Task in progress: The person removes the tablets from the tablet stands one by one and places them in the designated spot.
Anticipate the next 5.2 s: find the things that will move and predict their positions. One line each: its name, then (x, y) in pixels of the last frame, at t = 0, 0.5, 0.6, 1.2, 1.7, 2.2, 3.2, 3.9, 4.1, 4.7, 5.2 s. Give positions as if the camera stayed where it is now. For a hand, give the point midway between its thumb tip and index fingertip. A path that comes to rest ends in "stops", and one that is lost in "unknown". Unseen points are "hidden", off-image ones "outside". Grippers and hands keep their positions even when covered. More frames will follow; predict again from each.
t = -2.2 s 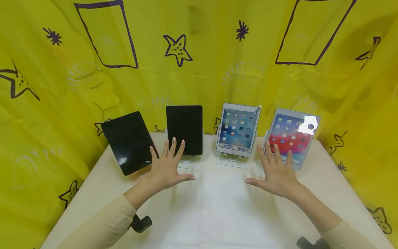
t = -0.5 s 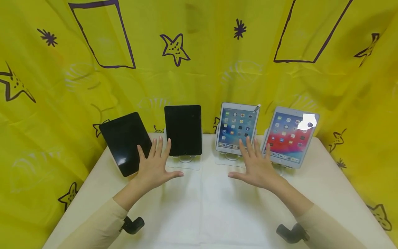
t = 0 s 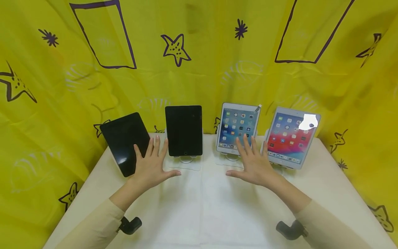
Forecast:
right hand: (234, 156) (228, 155) (228, 155) (222, 153) unknown

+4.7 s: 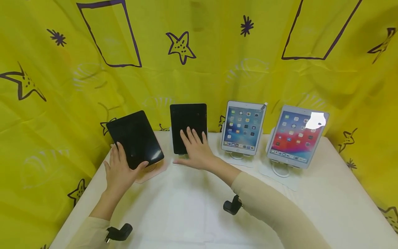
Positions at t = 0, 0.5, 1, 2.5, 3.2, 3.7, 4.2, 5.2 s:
black tablet: (135, 141) (135, 141) (135, 141) (134, 142) (135, 141) (132, 142) (135, 144) (149, 160)
left hand: (135, 153) (130, 153) (127, 152) (126, 152) (127, 152) (123, 152) (124, 154) (136, 166)

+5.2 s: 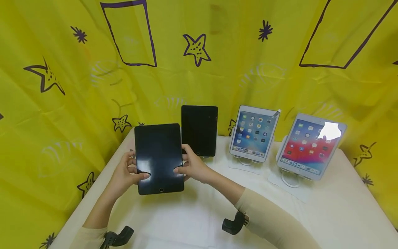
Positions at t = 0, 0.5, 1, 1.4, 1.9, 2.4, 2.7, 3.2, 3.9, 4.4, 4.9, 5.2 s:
black tablet: (159, 158) (173, 168) (181, 178) (179, 186) (179, 193) (173, 192) (169, 192) (162, 190) (157, 187) stops
left hand: (145, 164) (158, 171) (167, 181) (169, 188) (169, 194) (162, 195) (158, 195) (152, 193) (145, 190) (144, 190) stops
right hand: (177, 159) (189, 168) (197, 181) (198, 190) (197, 195) (190, 196) (185, 196) (180, 193) (174, 190) stops

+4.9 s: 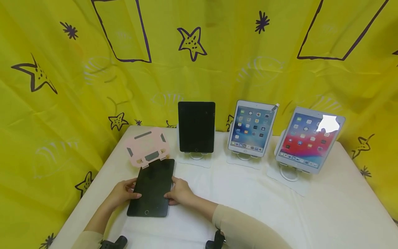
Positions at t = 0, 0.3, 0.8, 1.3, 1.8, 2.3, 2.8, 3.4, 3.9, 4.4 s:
left hand: (141, 188) (140, 187) (146, 179) (153, 171) (161, 163) (168, 152) (171, 147) (181, 138) (181, 130) (183, 127)
right hand: (171, 188) (171, 188) (175, 180) (182, 169) (188, 158) (197, 149) (206, 144) (213, 138) (213, 133) (212, 130)

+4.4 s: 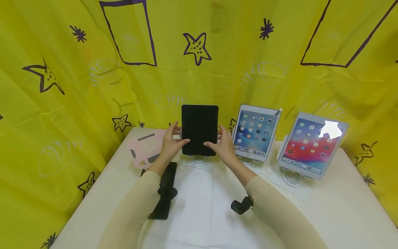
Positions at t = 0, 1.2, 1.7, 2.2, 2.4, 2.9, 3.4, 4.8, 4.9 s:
black tablet: (200, 130) (199, 131) (199, 131) (199, 130) (198, 129) (198, 131) (198, 134) (197, 164) (197, 167)
left hand: (186, 130) (189, 133) (189, 132) (189, 131) (189, 131) (187, 133) (187, 137) (185, 165) (185, 167)
right hand: (215, 133) (215, 134) (215, 133) (215, 132) (215, 132) (216, 133) (217, 137) (217, 167) (218, 168)

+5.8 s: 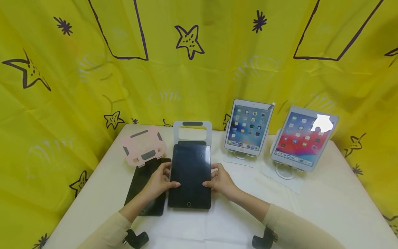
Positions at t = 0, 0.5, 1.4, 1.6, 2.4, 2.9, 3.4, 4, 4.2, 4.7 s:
black tablet: (190, 176) (189, 184) (188, 186) (187, 188) stops
left hand: (178, 174) (178, 181) (178, 182) (178, 179) (187, 169) (196, 164) (207, 156) (222, 148) (224, 146) (228, 134)
right hand: (209, 177) (207, 184) (206, 186) (205, 188) (212, 181) (222, 170) (232, 159) (250, 148) (254, 145) (263, 137)

